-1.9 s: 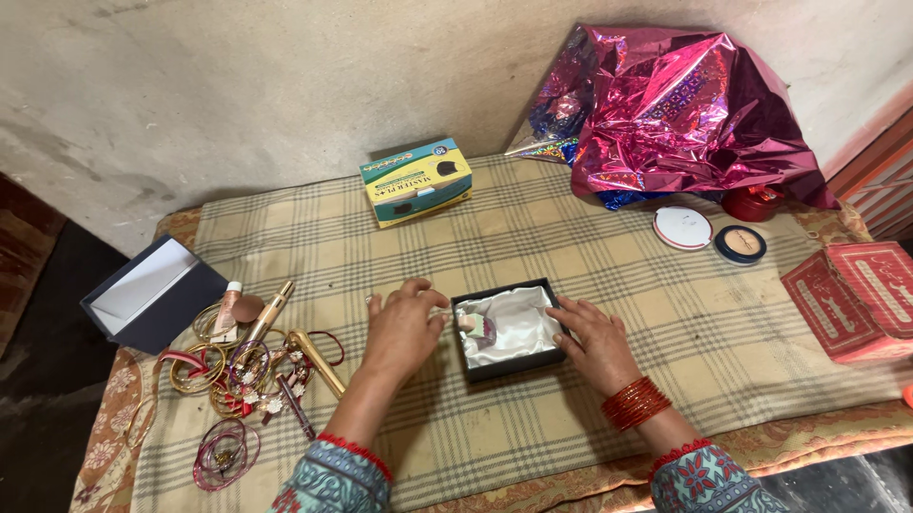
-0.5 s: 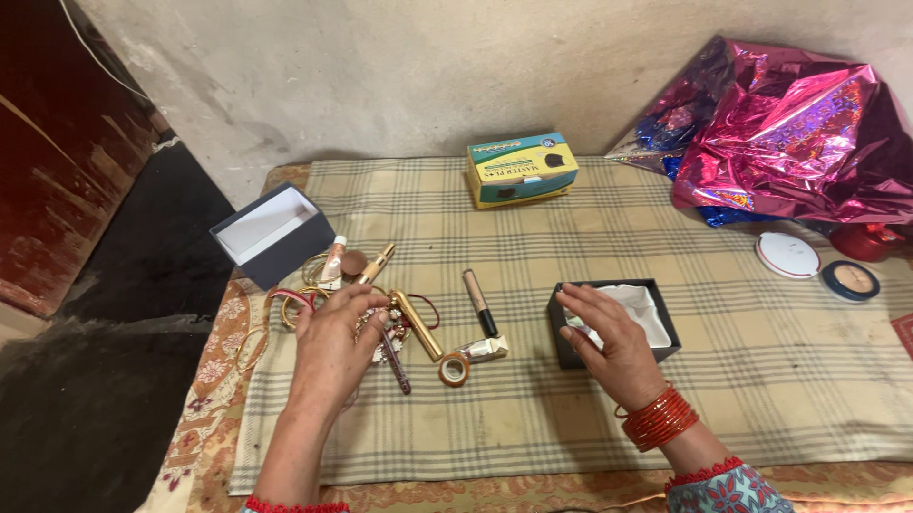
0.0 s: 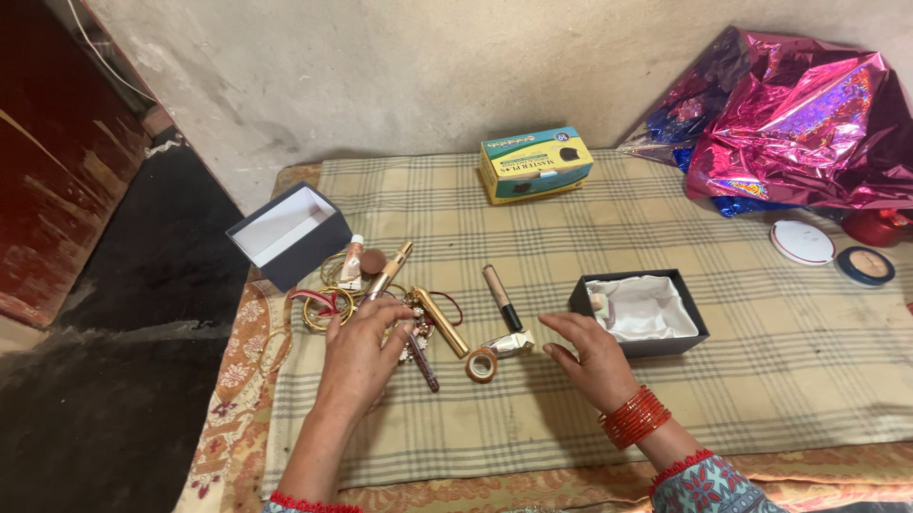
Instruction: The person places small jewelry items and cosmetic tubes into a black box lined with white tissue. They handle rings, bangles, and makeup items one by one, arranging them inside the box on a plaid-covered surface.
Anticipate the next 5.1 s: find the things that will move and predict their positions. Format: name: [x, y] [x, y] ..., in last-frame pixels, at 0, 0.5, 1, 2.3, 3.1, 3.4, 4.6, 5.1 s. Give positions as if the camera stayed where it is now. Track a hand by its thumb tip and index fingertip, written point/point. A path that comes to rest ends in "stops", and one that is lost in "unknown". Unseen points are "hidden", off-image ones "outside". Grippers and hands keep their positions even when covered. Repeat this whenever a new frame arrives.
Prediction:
clear perfume bottle with metallic cap: [512, 343] [512, 343] [507, 345] [523, 325] [522, 323] [530, 334] [652, 316] [681, 293]
left hand: [408, 328]/[410, 320] [399, 331]/[403, 323] [416, 343]/[420, 334] [446, 345]/[452, 333] [491, 329]/[500, 288] [503, 338]/[517, 296] [632, 330]/[629, 293] [666, 305]/[661, 274]
right hand: [545, 347]/[541, 314] [535, 353]/[529, 322] [528, 353]/[516, 322] [540, 335]/[527, 326] [556, 323]/[531, 336] [564, 327]/[538, 342] [671, 335]/[657, 309] [689, 316]/[683, 290]

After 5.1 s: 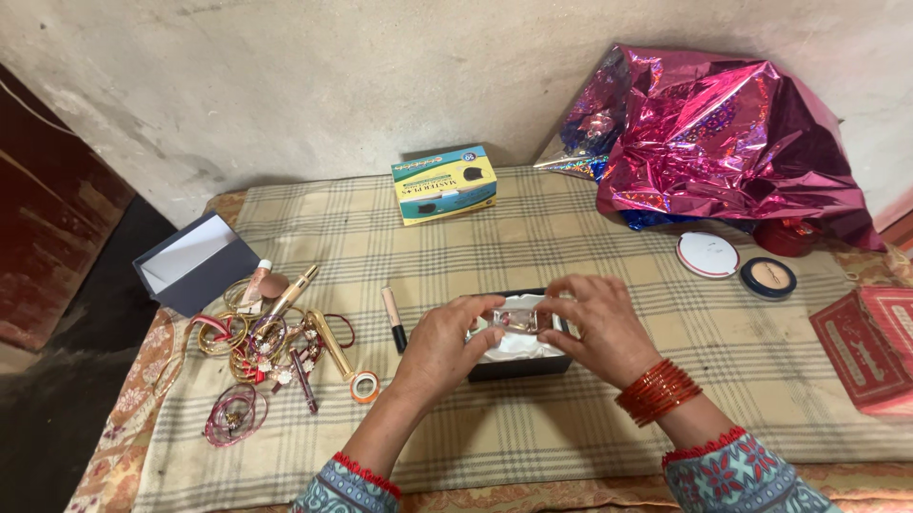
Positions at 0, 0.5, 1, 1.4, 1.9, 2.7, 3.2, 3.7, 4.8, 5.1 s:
small purple bottle with pale cap: [487, 326] [487, 326] [487, 326] [490, 321] [505, 339] stops
left hand: [499, 333]/[499, 301] [477, 320]/[474, 306] [475, 321]/[469, 310] [483, 314]/[480, 307] [485, 336]/[485, 333] [479, 343]/[480, 335] [482, 341]/[484, 331] [493, 339]/[484, 322] [516, 374]/[489, 335] [513, 373]/[489, 331]
right hand: [544, 341]/[541, 314] [545, 331]/[546, 316] [541, 335]/[544, 320] [549, 327]/[548, 308] [544, 324]/[548, 307] [523, 329]/[526, 316] [518, 331]/[521, 317] [526, 338]/[520, 316] [529, 345]/[512, 329] [532, 348]/[517, 332]

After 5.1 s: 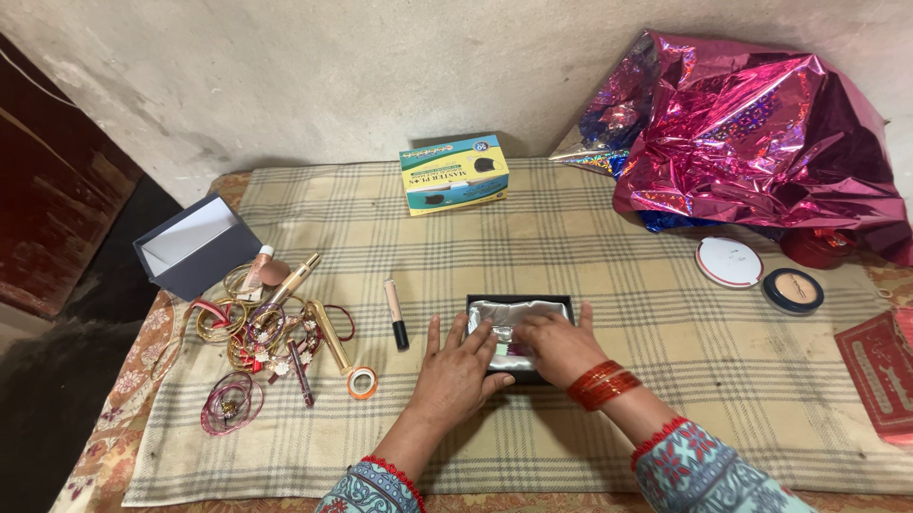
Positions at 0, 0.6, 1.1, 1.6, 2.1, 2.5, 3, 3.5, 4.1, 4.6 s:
left hand: [513, 380]/[491, 334] [512, 382]/[490, 333] [517, 379]/[483, 313] [518, 377]/[485, 313] [513, 379]/[485, 312] [483, 395]/[460, 331] [403, 417]/[381, 350] [284, 389]/[258, 325] [212, 360]/[189, 312] [292, 377]/[280, 334]
right hand: [535, 354]/[520, 335] [534, 354]/[523, 338] [544, 351]/[577, 300] [544, 347]/[576, 298] [544, 346]/[577, 296] [549, 347]/[577, 302] [482, 359]/[512, 309] [411, 373]/[441, 322] [376, 387]/[395, 331] [353, 404]/[371, 350]

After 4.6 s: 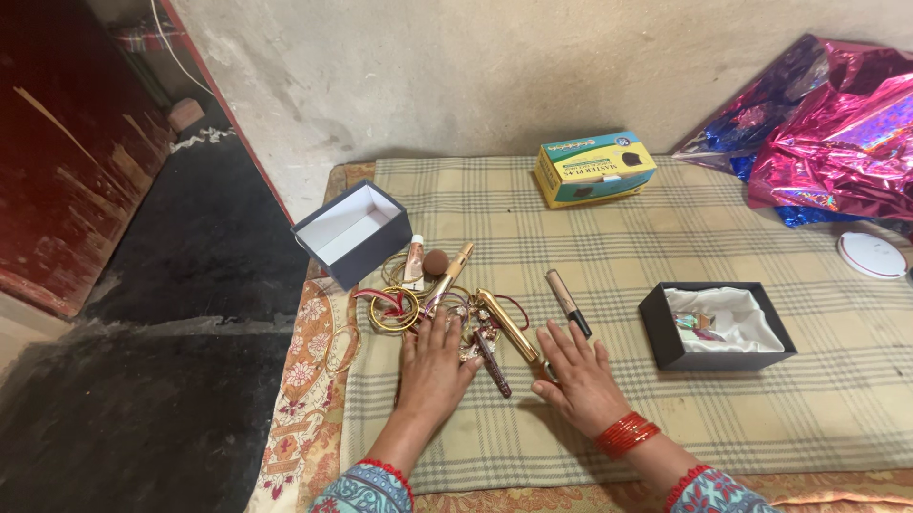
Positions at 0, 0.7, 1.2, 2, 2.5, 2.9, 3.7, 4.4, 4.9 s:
maroon cosmetic pencil: [492, 366] [515, 386] [533, 401] stops
gold mascara tube: [508, 328] [522, 309] stops
white flower bracelet: [478, 336] [495, 341] [511, 353] stops
left hand: [481, 357]/[453, 315] [515, 408]/[512, 372] [486, 388]/[483, 353] [460, 363]/[461, 340] [453, 380]/[455, 355] [460, 384]/[458, 383] [434, 330]/[427, 317] [436, 323]/[439, 318] [437, 326]/[434, 321]
right hand: [532, 386]/[540, 332] [508, 408]/[507, 345] [537, 393]/[537, 355] [549, 378]/[545, 356] [556, 374]/[558, 339] [546, 383]/[543, 347] stops

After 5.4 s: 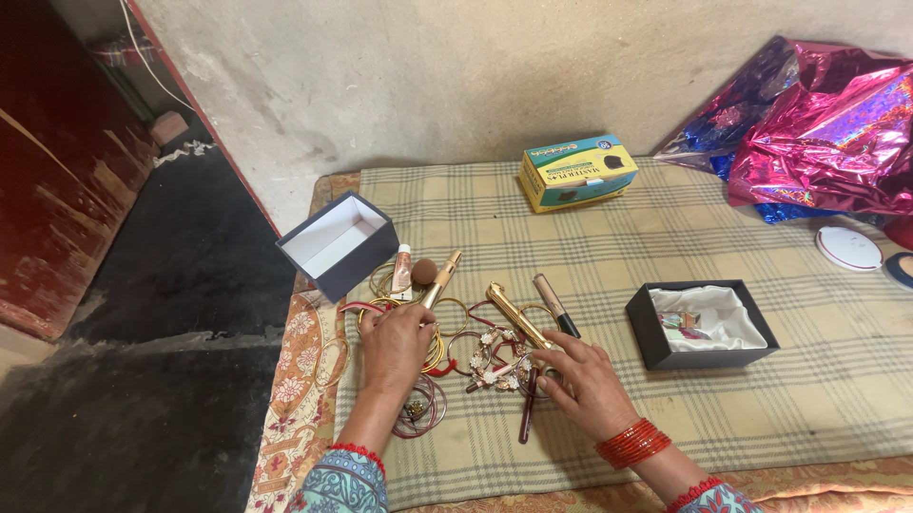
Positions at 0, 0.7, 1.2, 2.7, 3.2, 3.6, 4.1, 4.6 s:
small gold dangling earring: [425, 322] [492, 306] [513, 312] [538, 332] [533, 325] [533, 332] [543, 325] [547, 306]
left hand: [434, 326]/[429, 320] [484, 308]/[487, 301] [505, 311]/[504, 303] [534, 341]/[530, 333] [532, 333]/[524, 332] [537, 341]/[529, 333] [532, 328]/[534, 316] [541, 325]/[535, 305]
right hand: [542, 381]/[538, 355] [532, 344]/[523, 319] [522, 331]/[515, 327] [545, 327]/[539, 340] [544, 330]/[537, 315] [540, 336]/[543, 325] [554, 307]/[546, 311] [559, 283]/[549, 294]

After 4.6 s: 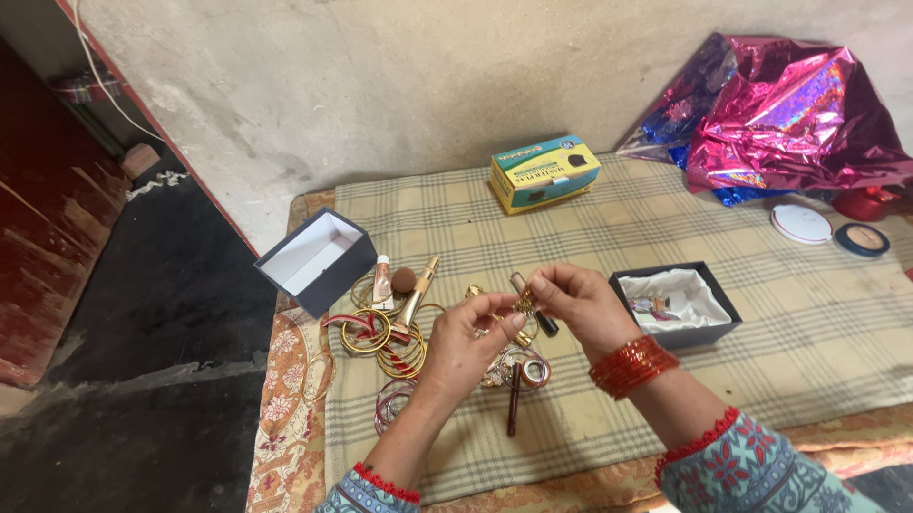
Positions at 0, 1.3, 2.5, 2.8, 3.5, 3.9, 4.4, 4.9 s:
small gold dangling earring: [525, 302] [522, 315] [628, 300] [664, 288] [719, 271] [719, 277] [726, 278] [733, 279]
left hand: [521, 320]/[514, 301] [509, 317]/[514, 304] [627, 295]/[616, 293] [664, 285]/[651, 281] [729, 265]/[714, 269] [725, 264]/[708, 274] [736, 268]/[721, 264] [743, 268]/[737, 260]
right hand: [535, 279]/[527, 290] [527, 301]/[529, 301] [633, 287]/[624, 276] [684, 281]/[672, 272] [731, 284]/[721, 271] [725, 279]/[716, 270] [725, 277]/[718, 272] [728, 278]/[722, 274]

